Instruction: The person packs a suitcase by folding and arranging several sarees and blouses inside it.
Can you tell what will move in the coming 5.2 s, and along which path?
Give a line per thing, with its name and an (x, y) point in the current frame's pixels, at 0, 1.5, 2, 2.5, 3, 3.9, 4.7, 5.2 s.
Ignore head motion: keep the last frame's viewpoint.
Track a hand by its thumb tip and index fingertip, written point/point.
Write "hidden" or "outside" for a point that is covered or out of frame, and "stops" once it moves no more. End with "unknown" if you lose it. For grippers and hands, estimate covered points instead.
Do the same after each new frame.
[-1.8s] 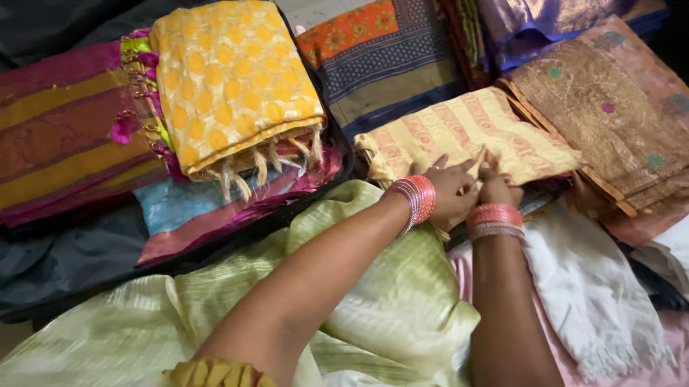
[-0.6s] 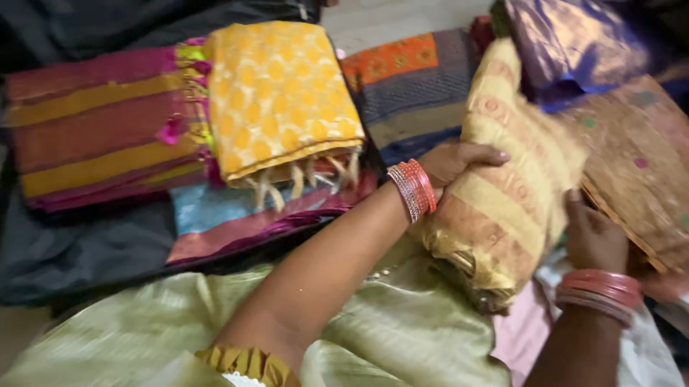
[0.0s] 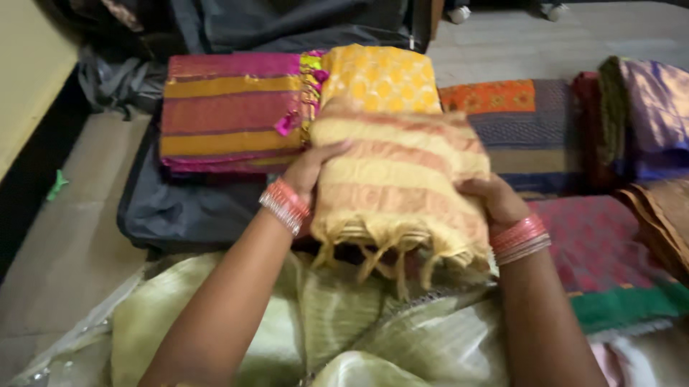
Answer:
cream and peach striped saree: (401, 185) (385, 54) (295, 84) (315, 88) (306, 78) (300, 80) (300, 104) (310, 117)
left hand: (350, 143)/(367, 143) (284, 151)/(287, 150) (306, 175)/(312, 171) (339, 174)/(344, 168) (320, 154)/(325, 155) (289, 155)/(302, 148) (300, 175)/(303, 166) (315, 171)/(303, 158)
right hand: (463, 181)/(451, 174) (413, 50)/(415, 29) (343, 177)/(340, 138) (349, 168)/(340, 129) (335, 162)/(337, 122) (314, 172)/(311, 146) (323, 175)/(307, 157) (321, 185)/(301, 144)

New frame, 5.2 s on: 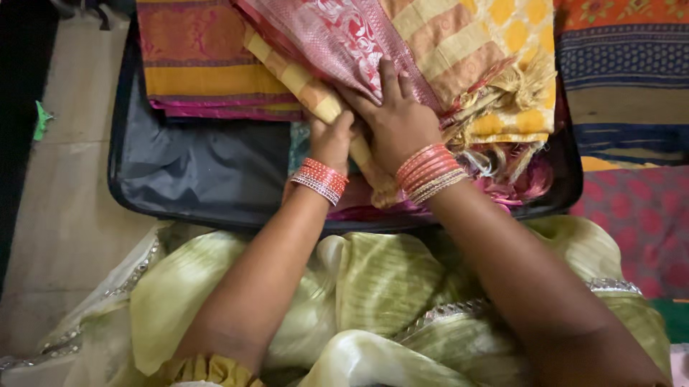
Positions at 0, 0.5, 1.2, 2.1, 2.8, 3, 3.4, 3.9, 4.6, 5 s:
cream and peach striped saree: (382, 59) (364, 67) (367, 57) outside stops
peach blouse with red cuffs: hidden (351, 85) (351, 85) (327, 66) (352, 88) (352, 88) (338, 74) (371, 67) stops
left hand: (350, 113)/(333, 92) (336, 97)/(321, 82) (214, 47)/(153, 5) (295, 71)/(308, 72) (324, 117)/(304, 82) (335, 110)/(314, 81) (295, 82)/(304, 78) (277, 83)/(272, 71) (307, 100)/(262, 58) (309, 100)/(261, 58)
right hand: (364, 141)/(335, 81) (404, 85)/(367, 54) (511, 76)/(515, 39) (389, 94)/(374, 68) (390, 106)/(408, 62) (386, 93)/(383, 73) (407, 60)/(402, 46) (469, 55)/(479, 34) (342, 84)/(348, 32) (359, 76)/(386, 21)

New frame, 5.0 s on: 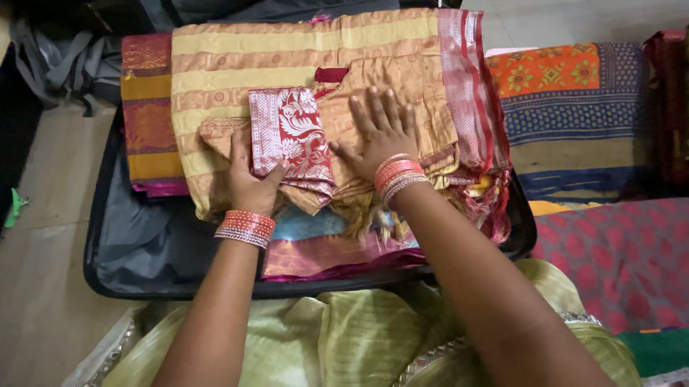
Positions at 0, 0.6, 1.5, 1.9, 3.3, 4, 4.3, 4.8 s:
peach blouse with red cuffs: (344, 131) (340, 130) (343, 130) (344, 129) (357, 118) (349, 123) (347, 127) (356, 127)
left hand: (286, 164)/(240, 128) (296, 161)/(243, 120) (257, 154)/(257, 119) (245, 144)/(236, 120) (254, 136)/(256, 128) (252, 137)/(270, 144) (254, 140)/(268, 142) (339, 181)/(273, 163)
right hand: (332, 143)/(352, 94) (380, 127)/(388, 87) (375, 136)/(387, 92) (377, 135)/(389, 90) (303, 171)/(306, 96) (286, 157)/(289, 108) (342, 131)/(361, 85) (338, 146)/(369, 90)

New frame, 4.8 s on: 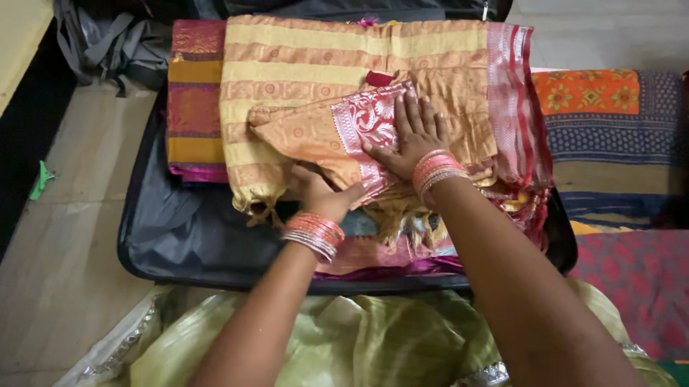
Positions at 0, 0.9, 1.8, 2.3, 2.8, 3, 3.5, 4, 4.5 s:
peach blouse with red cuffs: (382, 131) (378, 131) (394, 123) (427, 122) (430, 123) (432, 119) (434, 117) (435, 119) (480, 69)
left hand: (363, 185)/(297, 161) (335, 169)/(309, 119) (327, 143)/(262, 86) (400, 209)/(399, 152) (375, 223)/(381, 163) (373, 212)/(379, 174) (306, 163)/(296, 136) (289, 148)/(262, 122) (329, 158)/(330, 128)
right hand: (367, 149)/(402, 96) (340, 138)/(356, 94) (321, 165)/(331, 105) (413, 134)/(422, 123) (363, 130)/(393, 98) (360, 133)/(394, 96) (363, 157)/(402, 106) (385, 144)/(400, 113) (527, 60)/(502, 47)

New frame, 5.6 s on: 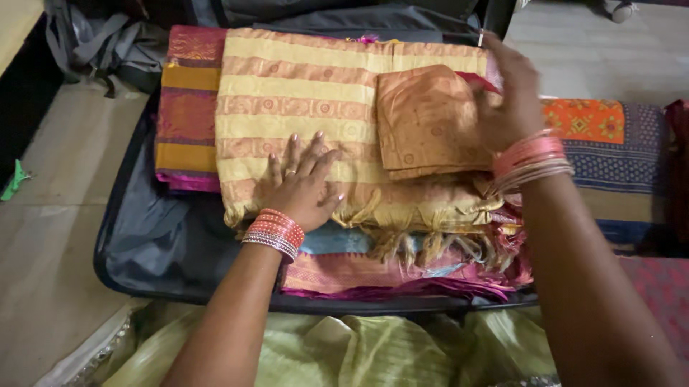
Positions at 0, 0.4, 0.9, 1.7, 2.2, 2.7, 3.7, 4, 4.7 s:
cream and peach striped saree: (355, 129) (355, 129) (370, 128) (330, 134) (346, 138) (440, 143) stops
peach blouse with red cuffs: (439, 120) (456, 124) (456, 124) (456, 124) (456, 124) hidden hidden hidden hidden
left hand: (336, 202)/(334, 154) (338, 198)/(335, 154) (261, 156)/(229, 141) (174, 129)/(202, 91) (222, 128)/(234, 84) (479, 184)/(477, 180) (426, 181)/(413, 130) (417, 205)/(403, 133) (400, 192)/(397, 160)
right hand: (475, 89)/(489, 42) (421, 152)/(421, 111) (418, 153)/(421, 111) (363, 162)/(379, 110) (368, 178)/(384, 122) (455, 149)/(443, 124) (514, 131)/(516, 117) (402, 173)/(408, 122) (402, 213)/(405, 125)

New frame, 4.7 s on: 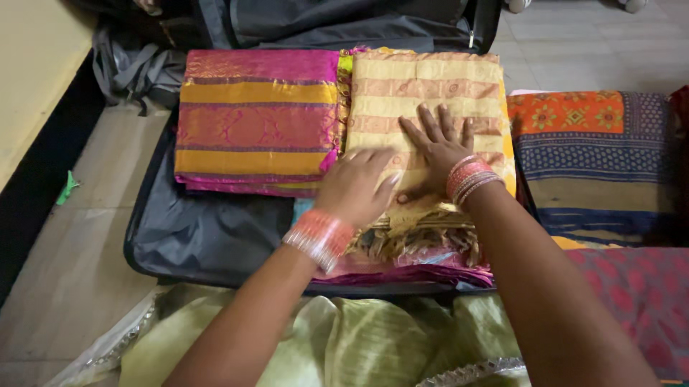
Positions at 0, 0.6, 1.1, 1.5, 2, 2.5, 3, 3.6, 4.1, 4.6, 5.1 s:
cream and peach striped saree: (428, 134) (428, 134) (428, 134) (436, 137) (432, 141) (463, 133) (471, 126) (506, 135) (302, 194) (276, 210) (280, 210)
left hand: (396, 177)/(393, 149) (440, 146)/(419, 110) (448, 164)/(415, 116) (411, 155)/(382, 115) (378, 173)/(375, 175) (383, 135)/(400, 134) (373, 167)/(398, 178) (321, 140)/(391, 142) (220, 184)/(228, 164) (217, 211)/(207, 200) (202, 212)/(183, 184)
right hand: (404, 201)/(404, 119) (400, 200)/(411, 125) (484, 202)/(488, 160) (481, 161)/(501, 165) (475, 147)/(465, 150) (608, 137)/(526, 99) (515, 138)/(508, 139) (526, 129)/(508, 131) (391, 166)/(383, 173) (334, 208)/(339, 211) (336, 209)/(367, 206)

